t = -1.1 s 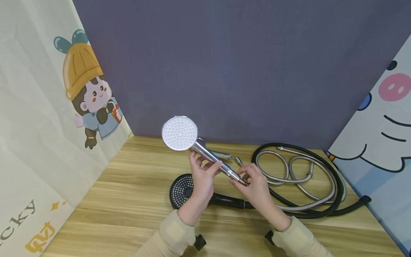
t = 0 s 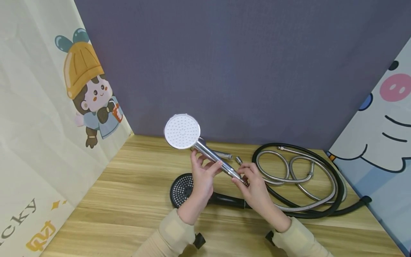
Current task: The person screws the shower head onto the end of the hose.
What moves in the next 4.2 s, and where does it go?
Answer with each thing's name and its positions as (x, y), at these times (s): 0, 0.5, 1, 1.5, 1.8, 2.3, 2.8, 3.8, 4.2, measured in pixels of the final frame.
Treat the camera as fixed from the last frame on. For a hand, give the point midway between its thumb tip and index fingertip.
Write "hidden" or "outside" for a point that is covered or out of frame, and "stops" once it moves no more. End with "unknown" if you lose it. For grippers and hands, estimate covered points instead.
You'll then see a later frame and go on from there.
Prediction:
chrome shower head with white face: (196, 143) (193, 145) (192, 147) (194, 150) (195, 149) (199, 150) (205, 150) (206, 162) (207, 165)
left hand: (214, 154) (211, 154) (211, 156) (213, 158) (214, 159) (216, 165) (217, 170) (202, 170) (195, 166)
right hand: (237, 179) (235, 176) (235, 175) (239, 174) (242, 172) (245, 170) (247, 168) (243, 171) (241, 173)

